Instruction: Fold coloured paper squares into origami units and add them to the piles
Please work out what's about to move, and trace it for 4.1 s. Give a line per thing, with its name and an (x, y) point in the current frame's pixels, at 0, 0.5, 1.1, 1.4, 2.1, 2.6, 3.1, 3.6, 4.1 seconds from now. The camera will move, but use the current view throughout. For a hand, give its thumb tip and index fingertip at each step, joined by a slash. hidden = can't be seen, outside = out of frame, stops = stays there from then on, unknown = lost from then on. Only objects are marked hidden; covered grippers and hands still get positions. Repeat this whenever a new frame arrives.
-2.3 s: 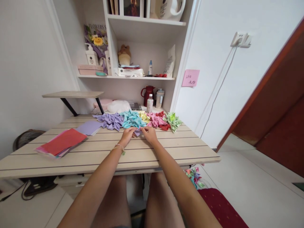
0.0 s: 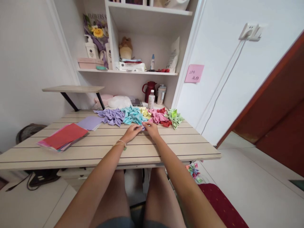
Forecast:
purple folded origami paper: (143, 128) (140, 129) (141, 127) (140, 127) (139, 125) (141, 124) (140, 123) (137, 123) (137, 123)
left hand: (143, 129)/(143, 129) (142, 129)/(140, 127) (142, 128)/(140, 127) (140, 127)/(138, 127) (139, 125)/(138, 125) (140, 127)/(139, 127) (140, 126)/(139, 127) (138, 123)/(139, 124) (136, 125)/(137, 125)
right hand: (143, 124)/(142, 124) (142, 124)/(140, 122) (146, 122)/(145, 118) (145, 122)/(146, 116) (145, 122)/(144, 120) (143, 124)/(142, 126) stops

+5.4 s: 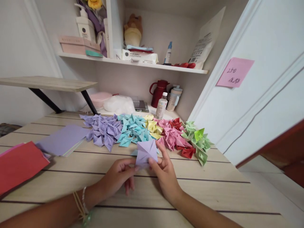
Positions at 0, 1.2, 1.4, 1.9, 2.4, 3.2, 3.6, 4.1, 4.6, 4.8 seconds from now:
purple folded origami paper: (146, 153) (141, 165) (140, 164) (140, 164) (141, 164) (140, 165) (145, 166) (146, 163) (145, 165) (144, 166)
left hand: (140, 169)/(142, 173) (135, 160)/(138, 156) (137, 163)/(133, 147) (138, 161)/(139, 162) (140, 167)/(140, 164) (141, 176)/(140, 159) (143, 179)/(139, 160) (142, 170)/(144, 159) (139, 172)/(146, 159) (136, 171)/(143, 157)
right hand: (151, 160)/(152, 145) (144, 164)/(149, 162) (146, 162)/(149, 154) (146, 160)/(148, 161) (145, 161)/(146, 161) (144, 163)/(144, 158) (138, 168)/(141, 158) (144, 165)/(140, 154) (146, 163)/(142, 152) (145, 168)/(143, 151)

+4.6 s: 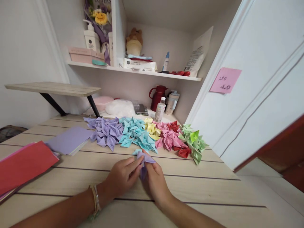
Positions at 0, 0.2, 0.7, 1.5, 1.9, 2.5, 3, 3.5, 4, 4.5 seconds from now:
purple folded origami paper: (144, 161) (143, 162) (138, 162) (146, 163) (147, 162) (147, 164) (137, 165) (139, 164) (139, 158) (137, 158)
left hand: (139, 167)/(145, 157) (137, 167)/(143, 155) (132, 164)/(138, 153) (138, 172)/(145, 155) (139, 173)/(146, 157) (138, 176)/(146, 158) (128, 162)/(139, 154) (134, 163)/(136, 159) (132, 154)/(131, 154) (134, 160)/(135, 152)
right hand: (145, 160)/(142, 150) (145, 164)/(143, 150) (139, 167)/(140, 149) (143, 166)/(140, 152) (140, 164)/(138, 153) (143, 169)/(137, 167) (140, 167)/(141, 156) (144, 169)/(144, 161) (145, 159)/(145, 158) (143, 164)/(143, 157)

